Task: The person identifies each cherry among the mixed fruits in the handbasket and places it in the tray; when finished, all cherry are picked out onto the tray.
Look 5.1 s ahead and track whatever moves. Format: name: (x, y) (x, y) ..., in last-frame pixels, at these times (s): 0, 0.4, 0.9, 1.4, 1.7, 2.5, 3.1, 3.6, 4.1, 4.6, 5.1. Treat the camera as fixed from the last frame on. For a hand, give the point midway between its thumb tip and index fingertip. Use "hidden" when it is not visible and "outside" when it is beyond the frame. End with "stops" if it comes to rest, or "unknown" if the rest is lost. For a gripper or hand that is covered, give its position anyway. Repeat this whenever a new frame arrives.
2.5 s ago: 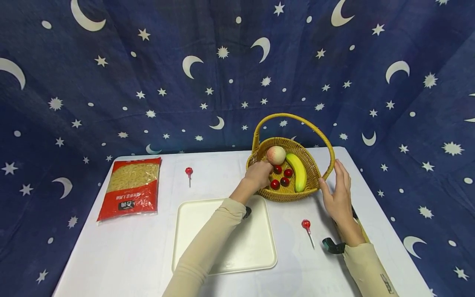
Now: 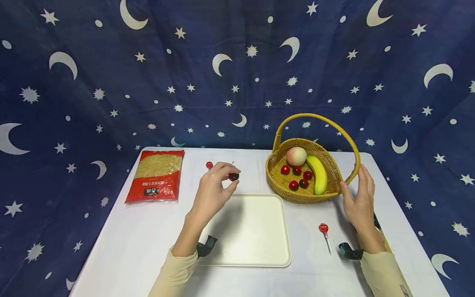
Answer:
red cherry: (234, 176) (217, 195) (219, 214) stops
red cherry: (293, 185) (293, 185) (293, 185) (293, 185) (293, 185) (293, 185) hidden hidden hidden (285, 169) (262, 170)
left hand: (240, 178) (223, 196) (223, 214) (227, 208) (240, 198) (285, 178) (302, 182) (299, 188) (300, 181) (292, 169) (269, 170)

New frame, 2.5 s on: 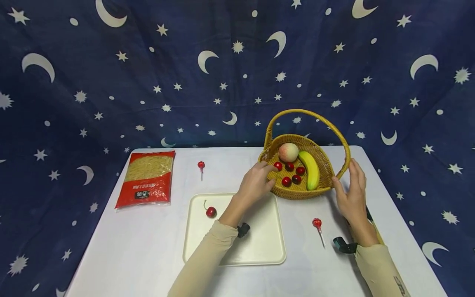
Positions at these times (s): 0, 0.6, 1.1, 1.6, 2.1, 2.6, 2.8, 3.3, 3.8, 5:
red cherry: (286, 181) hidden hidden hidden (276, 166) (253, 168) (240, 171) (225, 186) (232, 207) hidden
left hand: (277, 175) (295, 178) (292, 185) (292, 177) (284, 166) (260, 168) (246, 171) (232, 186) (237, 208) (263, 183)

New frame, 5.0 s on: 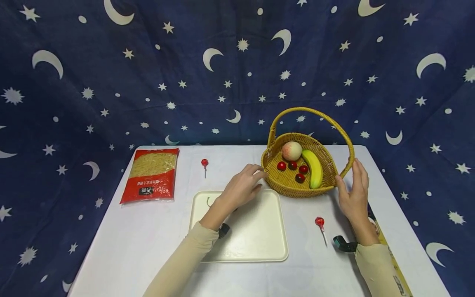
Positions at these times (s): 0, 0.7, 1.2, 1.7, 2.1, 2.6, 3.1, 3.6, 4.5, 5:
red cherry: (281, 166) (281, 166) (285, 167) (286, 164) (287, 162) (283, 158) (267, 162) (250, 177) (256, 202) (255, 203)
left hand: (266, 181) (288, 165) (287, 170) (287, 169) (292, 164) (291, 158) (275, 164) (259, 179) (261, 204) (272, 186)

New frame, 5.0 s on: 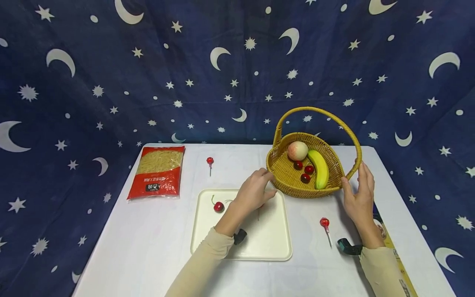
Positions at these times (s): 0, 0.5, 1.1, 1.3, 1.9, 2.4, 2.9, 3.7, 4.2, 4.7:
red cherry: (305, 178) (305, 178) (305, 178) (305, 178) (303, 175) (301, 173) (290, 167) (237, 186) (212, 221) (217, 231)
left hand: (277, 186) (291, 176) (313, 180) (311, 182) (308, 184) (305, 177) (297, 171) (243, 190) (218, 224) (224, 232)

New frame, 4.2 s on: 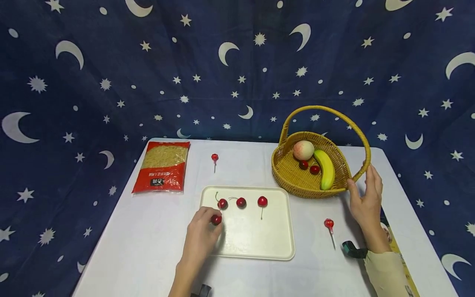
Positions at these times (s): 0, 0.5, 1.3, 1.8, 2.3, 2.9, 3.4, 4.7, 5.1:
red cherry: (216, 219) (220, 228) stops
red cherry: (304, 164) (304, 164) (304, 164) (304, 164) hidden hidden (308, 167) (247, 193) (236, 222)
left hand: (222, 222) (227, 229) (274, 183) (302, 167) (311, 168) (305, 175) (310, 172) (255, 197) (244, 224)

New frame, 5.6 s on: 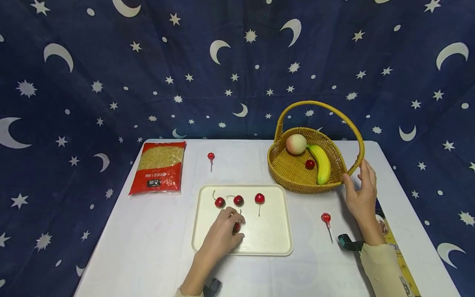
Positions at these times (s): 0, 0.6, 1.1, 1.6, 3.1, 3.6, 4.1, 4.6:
red cherry: (310, 164) (310, 164) (310, 164) (310, 164) (305, 162) (303, 160) (293, 160) (265, 170)
left hand: (244, 230) (256, 194) (292, 167) (316, 161) (312, 164) (313, 161) (303, 162) (274, 171)

